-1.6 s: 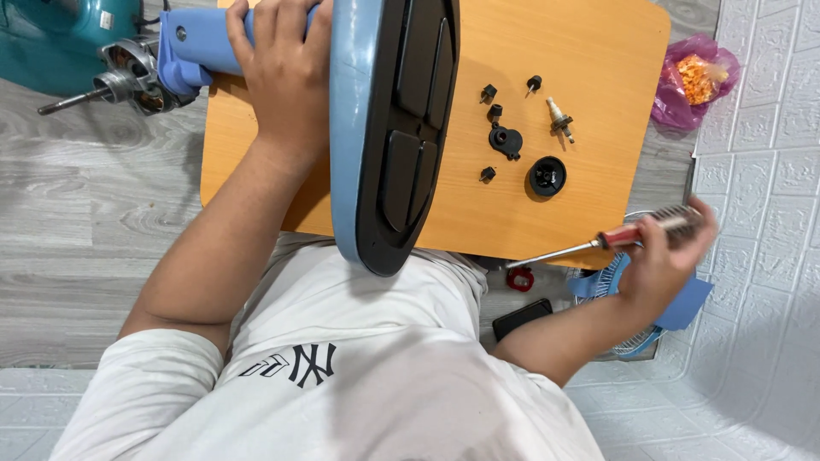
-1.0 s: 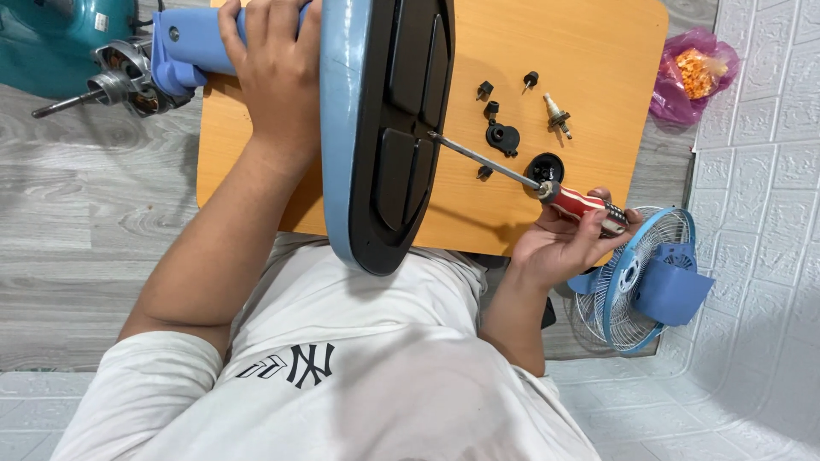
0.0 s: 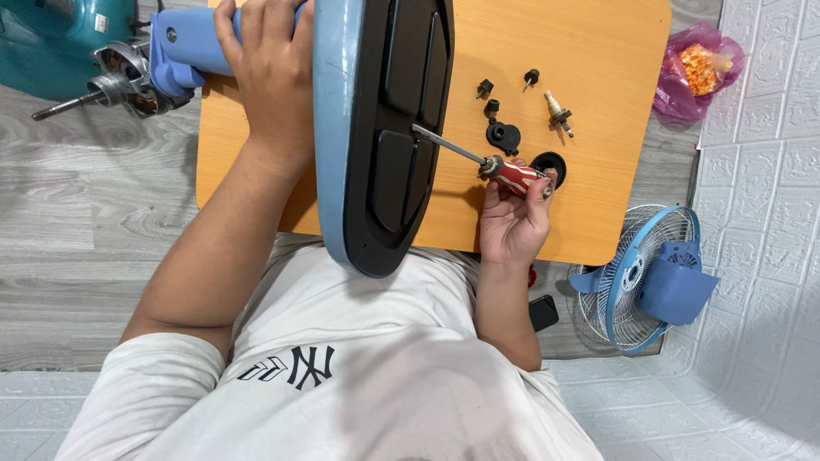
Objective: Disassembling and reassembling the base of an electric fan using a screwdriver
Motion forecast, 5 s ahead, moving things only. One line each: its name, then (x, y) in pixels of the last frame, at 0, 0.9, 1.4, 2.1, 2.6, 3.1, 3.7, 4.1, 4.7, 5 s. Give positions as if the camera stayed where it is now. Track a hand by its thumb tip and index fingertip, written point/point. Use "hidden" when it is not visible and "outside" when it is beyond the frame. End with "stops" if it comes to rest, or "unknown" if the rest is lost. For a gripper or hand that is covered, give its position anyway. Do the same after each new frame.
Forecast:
blue fan body with base and motor: (328, 83) (247, 104) (246, 111) (257, 111) (266, 103) (272, 83) (247, 62) (264, 32) (251, 117) (243, 116)
black fan base cover: (404, 128) (353, 170) (348, 176) (472, 238) (521, 244) (521, 209) (362, 130) (361, 124) (353, 116) (348, 114)
screwdriver with flag-patterned handle: (487, 164) (448, 208) (434, 207) (426, 218) (477, 224) (468, 183) (464, 130) (484, 137) (655, 195) (618, 201)
left hand: (330, 31)/outside (312, 43)/(302, 22) (311, 51)/(293, 32) (293, 47)/(281, 11) (297, 67)/outside (269, 128)/outside (290, 130)/outside (337, 96)/outside (320, 67)/outside (315, 62)/outside
right hand: (544, 185)/(550, 171) (448, 245)/(457, 211) (435, 234)/(447, 215) (456, 244)/(468, 229) (489, 220)/(502, 213) (538, 203)/(555, 204) (504, 125)/(486, 109) (522, 126)/(521, 122) (642, 221)/(672, 211) (608, 224)/(627, 221)

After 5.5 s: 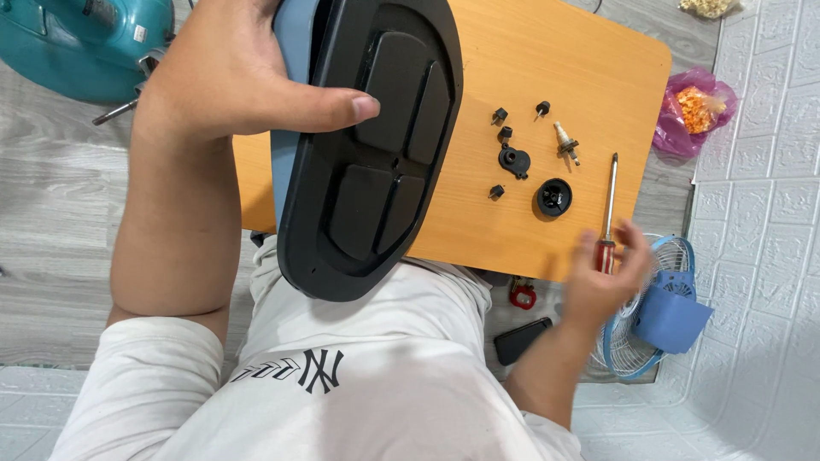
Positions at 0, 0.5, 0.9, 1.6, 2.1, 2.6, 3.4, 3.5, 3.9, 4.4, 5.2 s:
blue fan body with base and motor: (284, 151) (290, 145) (290, 144) (290, 141) (288, 142) (249, 118) (232, 112) (232, 113) (242, 120) (255, 124) (255, 121)
black fan base cover: (377, 154) (380, 150) (380, 149) (390, 152) (388, 152) (367, 168) (357, 182) (358, 182) (360, 173) (367, 168) (369, 163)
left hand: (362, 116)/outside (367, 118)/outside (372, 119)/outside (364, 106)/outside (350, 96)/outside (303, 149)/outside (276, 141)/(277, 20) (283, 140)/(279, 14) (295, 205)/outside (304, 212)/(239, 13) (310, 207)/(250, 4)
right hand: (577, 233)/(611, 220) (365, 254)/(409, 149) (340, 302)/(397, 178) (391, 261)/(413, 190) (441, 134)/(465, 86) (474, 69)/(420, 62) (467, 73)/(411, 76) (469, 73)/(414, 77) (471, 69)/(421, 75) (467, 67)/(420, 69) (463, 54)/(414, 60)

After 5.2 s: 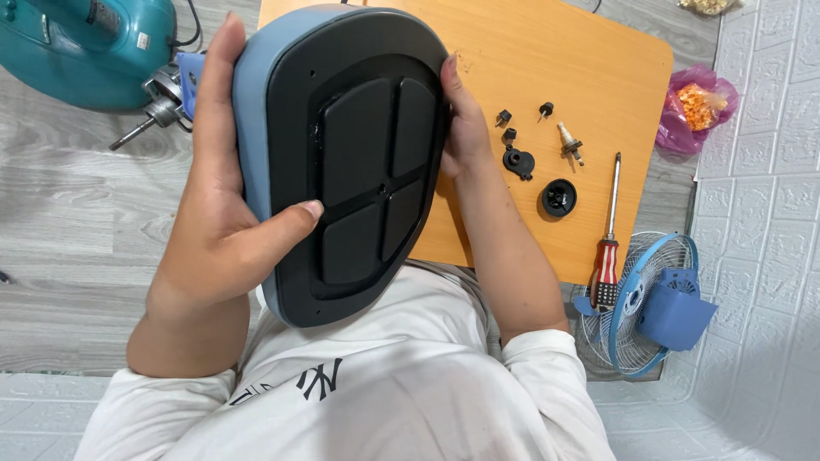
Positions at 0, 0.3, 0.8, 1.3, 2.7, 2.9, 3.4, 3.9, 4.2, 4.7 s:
blue fan body with base and motor: (252, 138) (260, 140) (287, 127) (328, 113) (393, 112) (390, 111) (393, 126) (337, 115) (340, 116) (350, 117)
black fan base cover: (365, 175) (367, 172) (380, 166) (415, 174) hidden hidden (467, 163) (462, 176) (464, 191) (470, 185)
left hand: (305, 222)/(241, 34) (221, 181)/(230, 26) (288, 91)/(279, 36) (277, 108)/(287, 51) (313, 131)/(336, 69) (325, 139)/(353, 49) (424, 206)/(472, 79) (471, 219)/(441, 188) (475, 225)/(452, 197) (466, 227)/(468, 175)
right hand: (456, 64)/(410, 71) (461, 65)/(416, 63) (467, 62)/(427, 61) (476, 65)/(432, 78) (430, 273)/(493, 231) (427, 272)/(486, 234) (411, 276)/(458, 236) (447, 286)/(470, 238) (492, 211)/(492, 180) (485, 198)/(496, 176)

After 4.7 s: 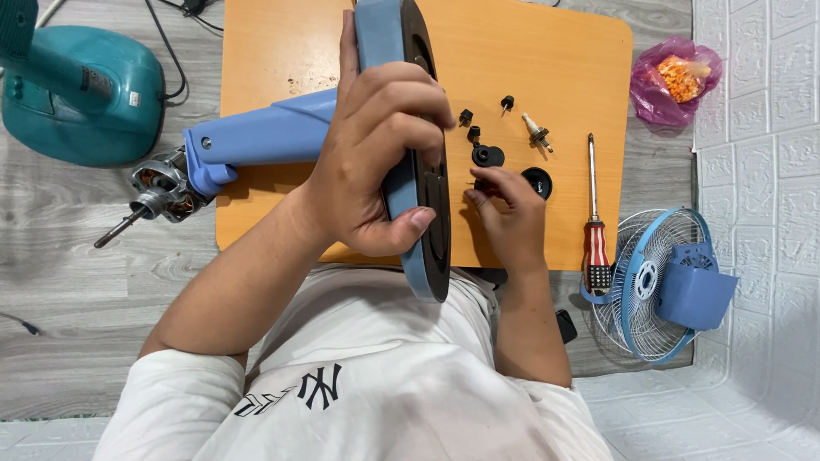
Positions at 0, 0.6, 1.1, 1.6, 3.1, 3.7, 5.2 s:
blue fan body with base and motor: (314, 127) (368, 130) (375, 129) (383, 130) (366, 159) (372, 192) (374, 200)
black fan base cover: (433, 173) (428, 173) (426, 179) (431, 181) (420, 186) (418, 192) (418, 194)
screwdriver with flag-patterned handle: (594, 216) (594, 216) (594, 216) (594, 216) (588, 220) (698, 245) (616, 81)
small black rubber foot with screw: (482, 186) (459, 36) (430, 31) (434, 35) (442, 30) (450, 43) (433, 32)
left hand: (434, 212)/(432, 165) (427, 156)/(379, 4) (419, 165)/(391, 19) (429, 167)/(401, 16) (421, 70)/(423, 21) (412, 88)/(416, 37) (410, 92)/(418, 41)
right hand: (470, 194)/(476, 171) (443, 64)/(462, 31) (427, 55)/(443, 29) (420, 67)/(436, 39) (565, 266)/(609, 238) (755, 296)/(818, 302) (750, 126)/outside

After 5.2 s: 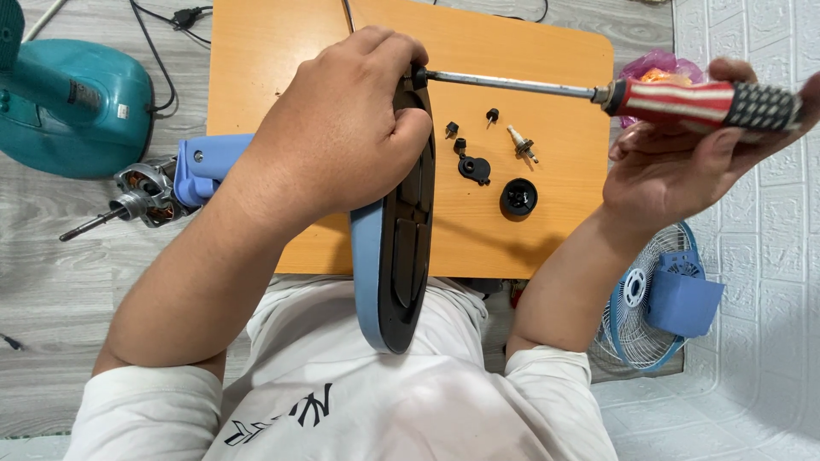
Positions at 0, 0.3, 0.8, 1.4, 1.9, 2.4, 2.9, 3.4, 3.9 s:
blue fan body with base and motor: (365, 218) (367, 219) (341, 205) (344, 185) (346, 178) (349, 180) (342, 181) stops
black fan base cover: (409, 211) (411, 212) (392, 217) (392, 215) (396, 215) (398, 222) stops
screwdriver with flag-patterned handle: (605, 96) (616, 77) (604, 53) (602, 50) (607, 69) (608, 70) (601, 69) stops
small black rubber foot with screw: (418, 76) (419, 75) (396, 82) (401, 83) (404, 85) stops
left hand: (400, 111)/(407, 59) (400, 112)/(409, 57) (360, 115)/(404, 45) (360, 132)/(396, 52) (364, 147)/(394, 60) (391, 129)/(410, 68) (384, 97)/(396, 81) (388, 94)/(405, 80) (388, 92)/(406, 72)
right hand: (736, 141)/(814, 100) (774, 125)/(817, 70) (770, 73)/(800, 31) (769, 63)/(769, 24) (750, 84)/(784, 13) (733, 77)/(806, 28) (710, 94)/(809, 31) (734, 85)/(814, 31) (771, 82)/(818, 29)

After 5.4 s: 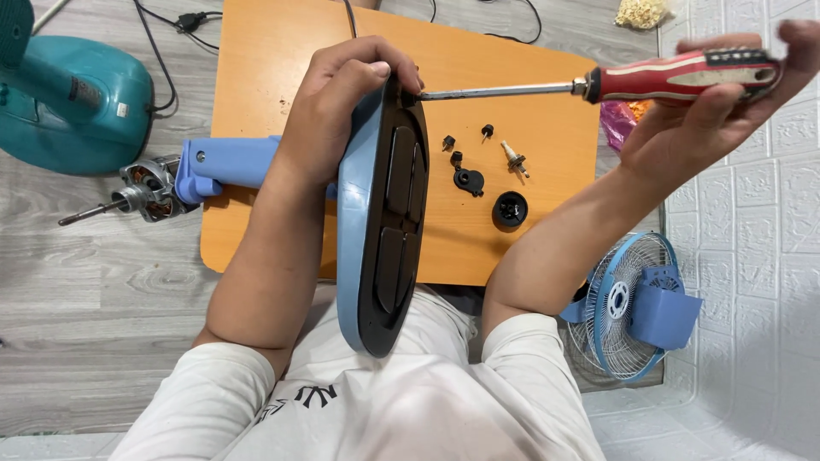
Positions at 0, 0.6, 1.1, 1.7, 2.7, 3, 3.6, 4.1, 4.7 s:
left hand: (378, 76)/(416, 88) (377, 74)/(411, 91) (379, 73)/(412, 91) (382, 72)/(419, 80) (384, 70)/(423, 75) (386, 71)/(424, 76) (383, 70)/(422, 72) (379, 64)/(417, 69) (385, 59)/(421, 65)
right hand: (726, 110)/(784, 34) (714, 91)/(797, 18) (711, 98)/(790, 27) (741, 94)/(778, 27) (735, 95)/(774, 32) (759, 123)/(763, 54) (723, 84)/(769, 13) (722, 119)/(735, 66) (741, 120)/(777, 64)

